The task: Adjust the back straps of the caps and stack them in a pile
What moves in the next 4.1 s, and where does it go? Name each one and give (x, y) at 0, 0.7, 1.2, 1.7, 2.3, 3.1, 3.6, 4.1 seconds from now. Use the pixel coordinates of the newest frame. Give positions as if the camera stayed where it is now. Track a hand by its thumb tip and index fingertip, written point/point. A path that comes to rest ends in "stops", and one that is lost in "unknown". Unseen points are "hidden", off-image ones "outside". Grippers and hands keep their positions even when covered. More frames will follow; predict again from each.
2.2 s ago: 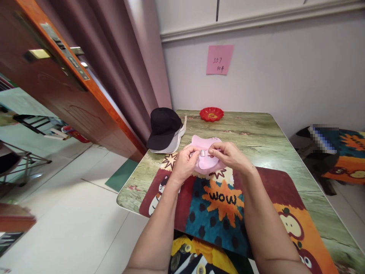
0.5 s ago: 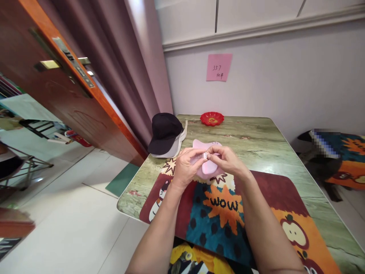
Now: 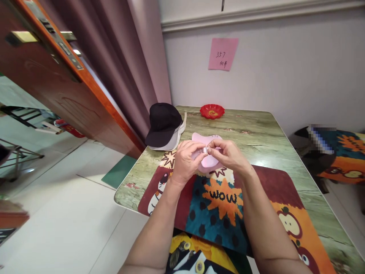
left hand: (208, 153)/(207, 148) (197, 145)/(194, 148) (200, 146)/(195, 152) (201, 146)/(196, 150) (204, 149)/(202, 152) (178, 155)/(188, 142) (184, 156)/(187, 155) (165, 132)/(174, 129)
right hand: (207, 150)/(208, 154) (207, 146)/(208, 150) (205, 152)/(202, 142) (203, 152)/(203, 147) (214, 152)/(214, 155) (235, 156)/(226, 143) (223, 150)/(211, 140) (228, 134)/(224, 134)

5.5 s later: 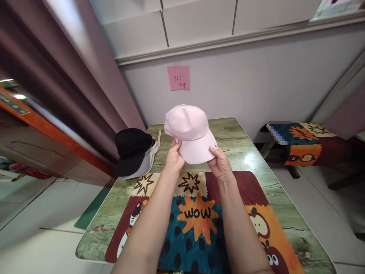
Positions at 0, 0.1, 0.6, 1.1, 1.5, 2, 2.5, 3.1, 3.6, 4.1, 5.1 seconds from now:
pink baseball cap: (190, 133) (201, 131) (226, 130) (240, 129) (234, 139) (235, 146) stops
left hand: (181, 139)/(180, 135) (188, 140)/(192, 141) (201, 171)/(202, 163) (200, 171)/(201, 163) (199, 172)/(200, 164) (201, 172)/(201, 164) (200, 173)/(202, 166) (202, 177)/(202, 168) (151, 160)/(142, 151) (123, 148)/(118, 149) (118, 141)/(114, 141)
right hand: (210, 146)/(210, 142) (216, 145)/(219, 141) (237, 141)/(241, 139) (245, 145)/(247, 144) (243, 150)/(246, 148) (249, 158)/(257, 159) (257, 161)/(263, 161) (230, 162)/(247, 156) (230, 165)/(243, 153) (225, 170)/(234, 158) (207, 170)/(213, 158)

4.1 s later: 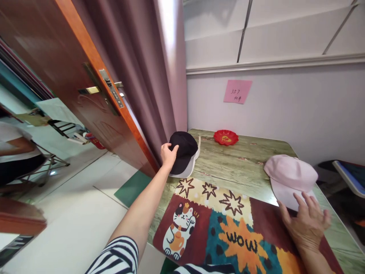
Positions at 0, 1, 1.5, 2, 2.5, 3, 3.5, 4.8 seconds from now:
black baseball cap: (182, 150) (182, 150) (182, 146) (216, 160) (235, 184) (234, 194) (239, 181) (232, 189)
left hand: (176, 146)/(172, 145) (175, 139)/(172, 138) (177, 140)/(174, 140) (208, 153)/(203, 152) unknown
right hand: (280, 201)/(295, 192) (266, 197)/(274, 186) (267, 206)/(267, 200) (247, 175)/(239, 169) (263, 170)/(242, 168) (274, 177)/(246, 171) (267, 177)/(265, 175) (235, 178)/(235, 180)

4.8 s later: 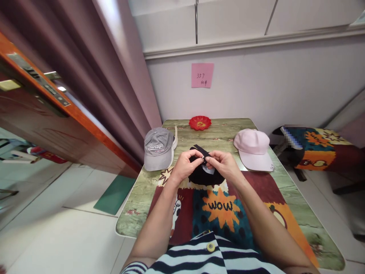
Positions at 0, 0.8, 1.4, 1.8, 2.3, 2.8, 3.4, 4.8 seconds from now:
left hand: (204, 159)/(203, 160) (205, 160)/(207, 156) (203, 157)/(201, 151) (202, 157)/(201, 151) (204, 159)/(203, 152) (205, 163)/(204, 155) (209, 166)/(208, 159) (206, 162)/(207, 155)
right hand: (205, 158)/(206, 160) (207, 155)/(210, 161) (215, 150)/(213, 151) (215, 157)/(213, 162) (213, 160)/(213, 166) (214, 163)/(214, 168) (208, 162)/(212, 168) (207, 167)/(207, 157)

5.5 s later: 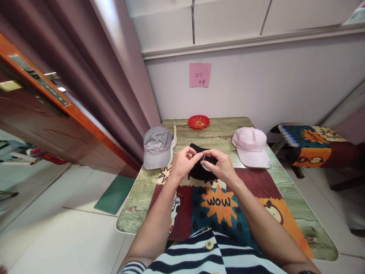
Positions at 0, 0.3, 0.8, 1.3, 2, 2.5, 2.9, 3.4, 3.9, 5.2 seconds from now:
black baseball cap: (202, 165) (203, 165) (204, 166) (204, 165) (208, 168) (208, 168) (211, 169) stops
left hand: (200, 154)/(196, 157) (199, 155)/(194, 157) (198, 163)/(200, 149) (204, 161)/(202, 156) (211, 160)/(205, 159) (209, 159)/(203, 159) (212, 163)/(206, 159) (214, 168)/(209, 161) (206, 164)/(210, 159) (211, 164)/(208, 158)
right hand: (202, 161)/(201, 156) (205, 161)/(204, 156) (207, 162)/(205, 155) (206, 161)/(202, 154) (211, 158)/(212, 157) (213, 151)/(215, 154) (215, 152)/(214, 154) (216, 159)/(221, 162) (212, 160)/(217, 163) (210, 162)/(214, 163)

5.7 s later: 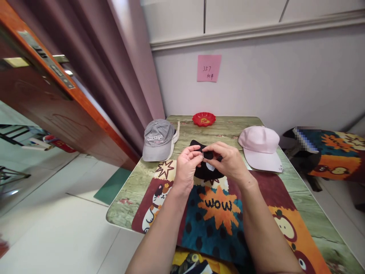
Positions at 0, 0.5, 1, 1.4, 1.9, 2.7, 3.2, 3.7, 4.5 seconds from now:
left hand: (205, 156)/(199, 148) (201, 156)/(192, 152) (193, 153)/(188, 145) (202, 156)/(202, 155) (202, 157)/(204, 156) (208, 162)/(206, 167) (193, 153)/(195, 154) (179, 161)/(185, 153) (170, 150)/(185, 145)
right hand: (205, 158)/(202, 153) (207, 156)/(205, 152) (207, 155)/(207, 151) (209, 159)/(208, 153) (214, 155)/(215, 162) (211, 160)/(213, 166) (229, 163)/(221, 154) (223, 158)/(219, 155) (223, 140)/(219, 142)

